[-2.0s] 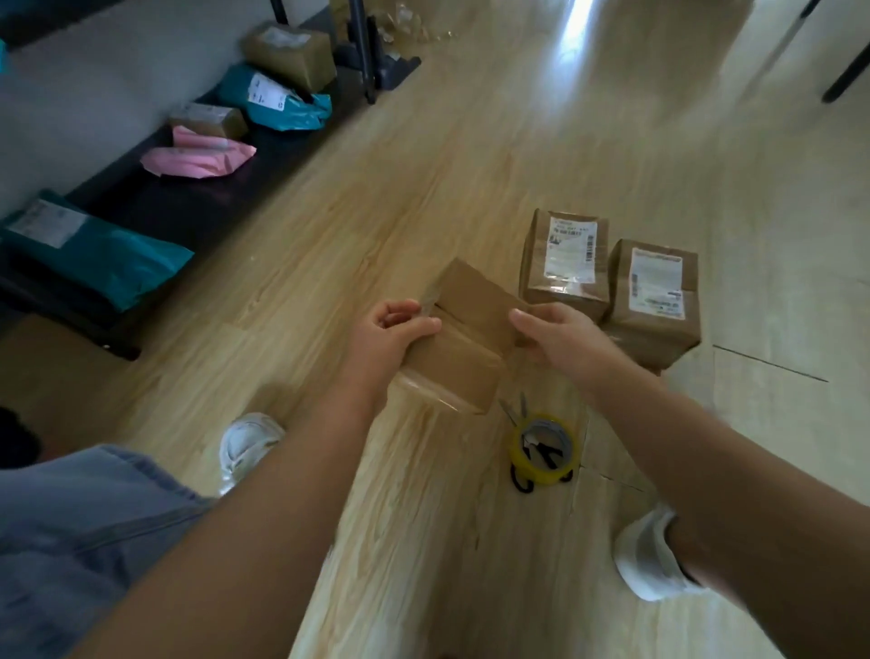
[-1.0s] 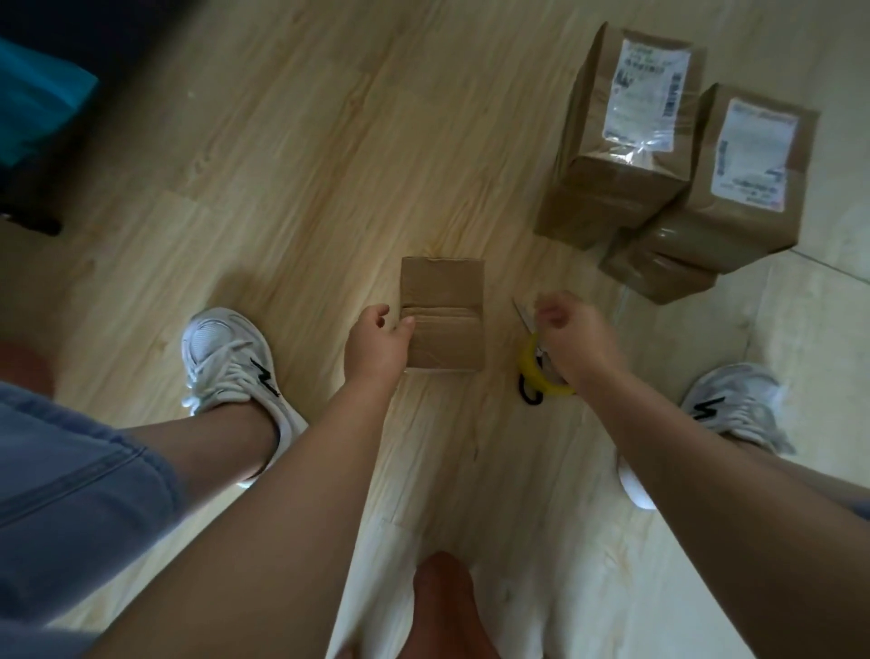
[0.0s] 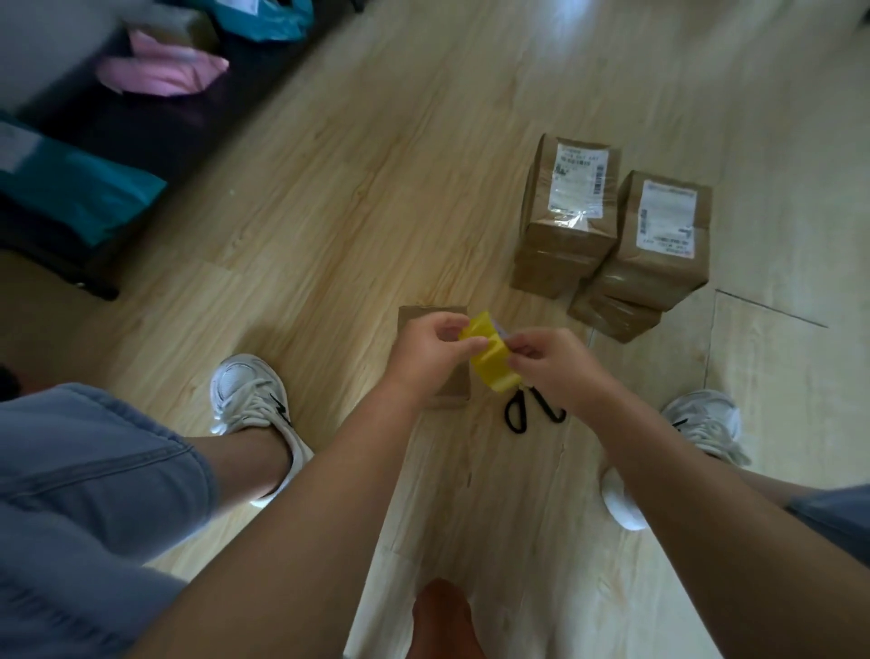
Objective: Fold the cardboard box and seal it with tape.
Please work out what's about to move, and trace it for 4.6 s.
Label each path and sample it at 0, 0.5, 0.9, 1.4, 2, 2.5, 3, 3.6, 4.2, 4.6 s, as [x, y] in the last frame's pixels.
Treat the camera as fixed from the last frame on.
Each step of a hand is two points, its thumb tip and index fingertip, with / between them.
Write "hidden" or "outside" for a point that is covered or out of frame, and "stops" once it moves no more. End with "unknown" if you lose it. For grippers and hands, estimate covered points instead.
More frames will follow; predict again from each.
yellow tape roll: [491, 352] [473, 362] [457, 366] [447, 334] [486, 327] [485, 331] [482, 337] [480, 340] [483, 347] [483, 351]
left hand: [486, 340]/[469, 322] [434, 327]/[442, 337] [426, 340]/[426, 348] [384, 328]/[383, 330] [371, 336]/[372, 342] [381, 350]/[382, 355] [392, 360]/[393, 367] [389, 363]/[382, 363] [400, 340]/[411, 360] [403, 333]/[399, 329]
right hand: [507, 357]/[495, 350] [465, 362]/[471, 354] [443, 373]/[453, 361] [423, 349]/[457, 344] [465, 328]/[507, 339] [466, 331]/[492, 326] [466, 333]/[493, 323] [465, 333]/[492, 328] [464, 340]/[491, 346] [472, 348]/[490, 347]

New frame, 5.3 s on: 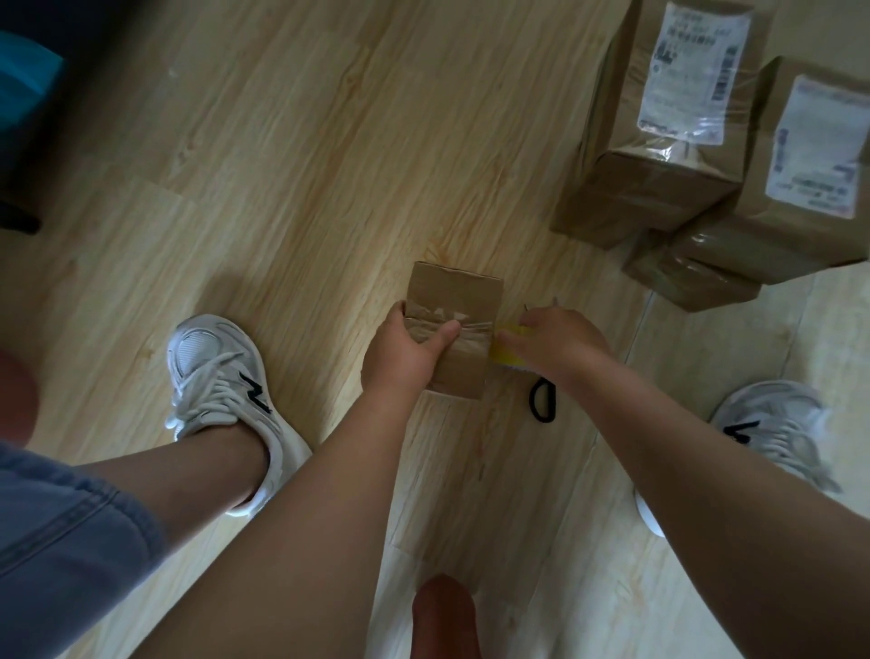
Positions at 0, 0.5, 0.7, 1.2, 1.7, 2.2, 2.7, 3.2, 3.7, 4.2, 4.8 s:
small cardboard box: [453, 327] [445, 317] [440, 311] [434, 317] [430, 313] [407, 297] [403, 289] [422, 329] [422, 320] [426, 308] [423, 302]
yellow tape roll: [513, 348] [509, 367] [506, 372] [520, 361] [496, 347] [452, 333] [461, 340] [493, 364] [524, 361] [511, 345] [480, 347]
left hand: [458, 320]/[419, 308] [473, 385]/[412, 302] [457, 384]/[406, 291] [418, 371]/[392, 291] [407, 374]/[392, 310] [386, 327]/[397, 264] [413, 361]/[386, 266] [415, 381]/[394, 287] [409, 369]/[387, 283] [400, 349]/[386, 277] [396, 329]/[383, 285]
right hand: [495, 329]/[513, 328] [514, 342]/[511, 351] [497, 363]/[512, 380] [490, 333]/[540, 364] [467, 324]/[508, 351] [425, 317]/[458, 337] [440, 336]/[470, 351] [460, 333]/[504, 371] [500, 336]/[540, 366] [489, 325]/[530, 350] [461, 325]/[498, 356]

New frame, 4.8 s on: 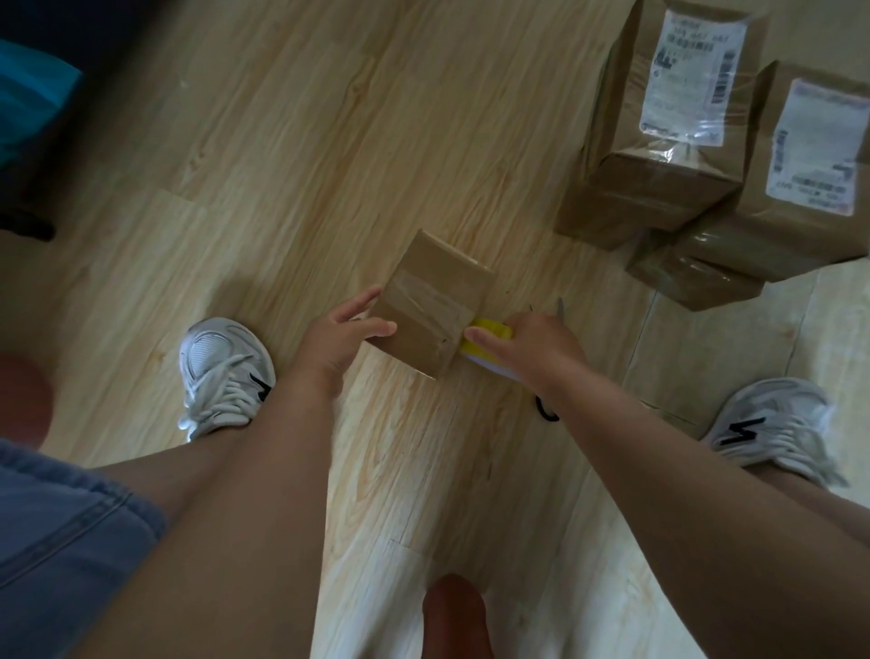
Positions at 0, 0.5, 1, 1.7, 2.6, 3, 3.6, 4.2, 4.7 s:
small cardboard box: [431, 303] [433, 292] [426, 287] [438, 306] [439, 301] [448, 302] [445, 307] [460, 284] [450, 284]
yellow tape roll: [488, 347] [485, 349] [490, 344] [536, 367] [525, 364] [522, 355] [507, 344] [496, 357] [503, 349]
left hand: [405, 330]/[391, 287] [430, 332]/[408, 273] [443, 352]/[394, 259] [426, 347]/[394, 273] [416, 329]/[413, 292] [421, 328]/[427, 301] [423, 331]/[441, 312] [466, 296]/[453, 244] [471, 299]/[443, 239]
right hand: [469, 325]/[506, 355] [486, 323]/[486, 341] [479, 336]/[496, 355] [498, 330]/[546, 364] [494, 324]/[538, 359] [494, 317]/[520, 341] [485, 316]/[511, 324] [489, 338]/[495, 350] [482, 337]/[509, 360]

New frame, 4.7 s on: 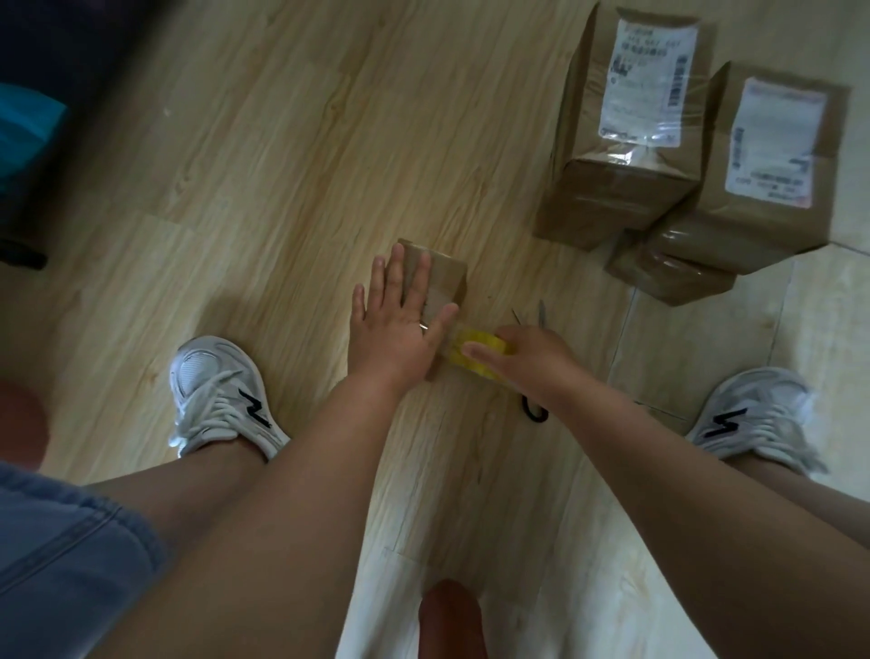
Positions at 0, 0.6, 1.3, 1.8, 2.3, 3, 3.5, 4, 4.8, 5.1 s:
small cardboard box: [428, 292] [412, 299] [434, 316] [435, 316] [427, 320] [428, 320] [406, 308] [394, 311] [386, 314] [376, 312]
yellow tape roll: [478, 353] [490, 345] [507, 338] [505, 342] [503, 335] stops
black-handled scissors: [536, 378] [536, 378] [536, 378] [536, 378] [536, 378] [569, 365] [573, 385] [504, 443] [487, 411] [497, 419]
left hand: [449, 305]/[419, 249] [438, 304]/[397, 237] [448, 317]/[396, 248] [457, 328]/[401, 249] [452, 326]/[387, 260] [452, 327]/[389, 263] [445, 320]/[376, 255] [442, 324]/[373, 253] [426, 330]/[360, 256] [419, 329]/[348, 250]
right hand: [462, 342]/[489, 363] [466, 336]/[499, 352] [483, 325]/[521, 319] [486, 327]/[520, 317] [566, 342]/[579, 348] [561, 373]/[577, 396] [521, 355]/[534, 382] [478, 403]/[484, 443] [457, 381]/[488, 421] [468, 375]/[488, 425]

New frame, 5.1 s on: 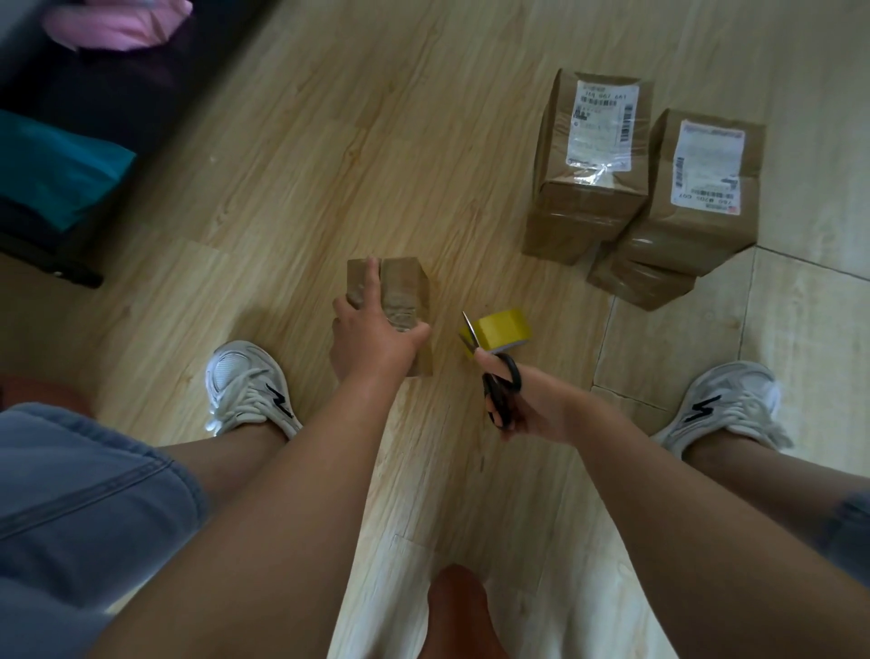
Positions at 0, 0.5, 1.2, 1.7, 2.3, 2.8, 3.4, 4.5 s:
small cardboard box: [390, 307] [397, 305] [397, 302] [420, 257] [470, 199] [466, 184] [467, 152] [519, 145]
black-handled scissors: [491, 371] [533, 349] [551, 369] [553, 376] stops
left hand: [426, 321]/[368, 256] [430, 321]/[370, 252] [423, 310]/[367, 246] [430, 256]/[359, 167] [472, 209]/[382, 107] [462, 166]/[401, 98] [439, 79]/[336, 37] [425, 132]/[434, 141]
right hand: [468, 356]/[486, 402] [507, 329]/[522, 361] [549, 388]/[554, 390] [512, 216]/[506, 243] [505, 182]/[528, 160] [483, 171]/[513, 125] [499, 165]/[551, 115] [591, 167]/[583, 160]

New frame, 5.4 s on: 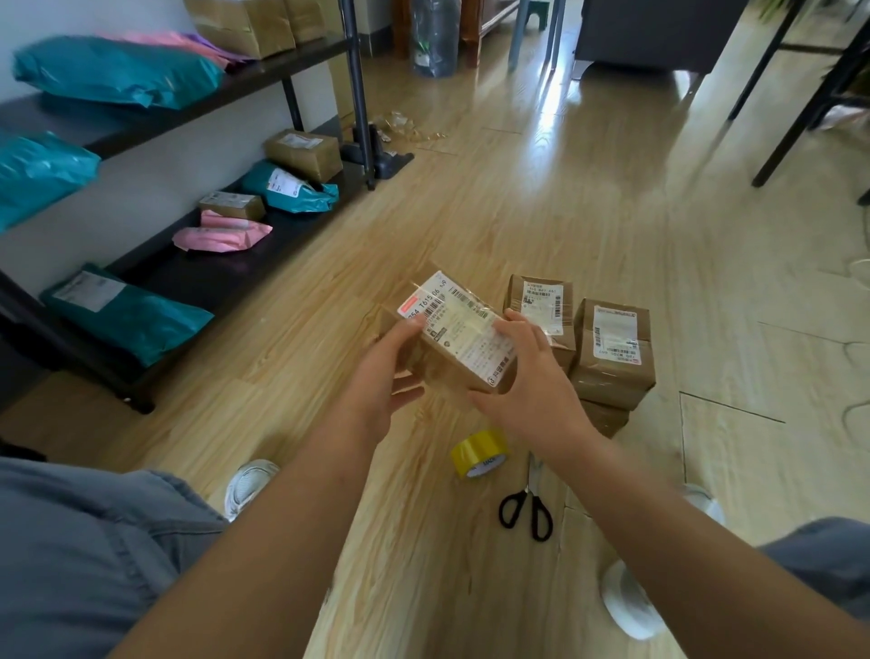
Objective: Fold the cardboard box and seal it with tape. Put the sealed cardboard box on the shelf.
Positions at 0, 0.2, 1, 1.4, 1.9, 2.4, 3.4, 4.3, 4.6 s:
small cardboard box: [455, 333] [453, 332] [479, 252] [482, 249] [483, 283] [554, 275] outside outside outside
left hand: [430, 319]/[417, 334] [425, 321]/[412, 328] [492, 263]/[438, 240] [487, 252]/[457, 250] [484, 294]/[480, 286] [566, 256]/[533, 284] outside outside outside
right hand: [464, 393]/[493, 320] [462, 390]/[495, 314] [505, 274]/[510, 258] [497, 263]/[495, 258] [496, 302]/[489, 294] [570, 294]/[566, 303] outside outside outside

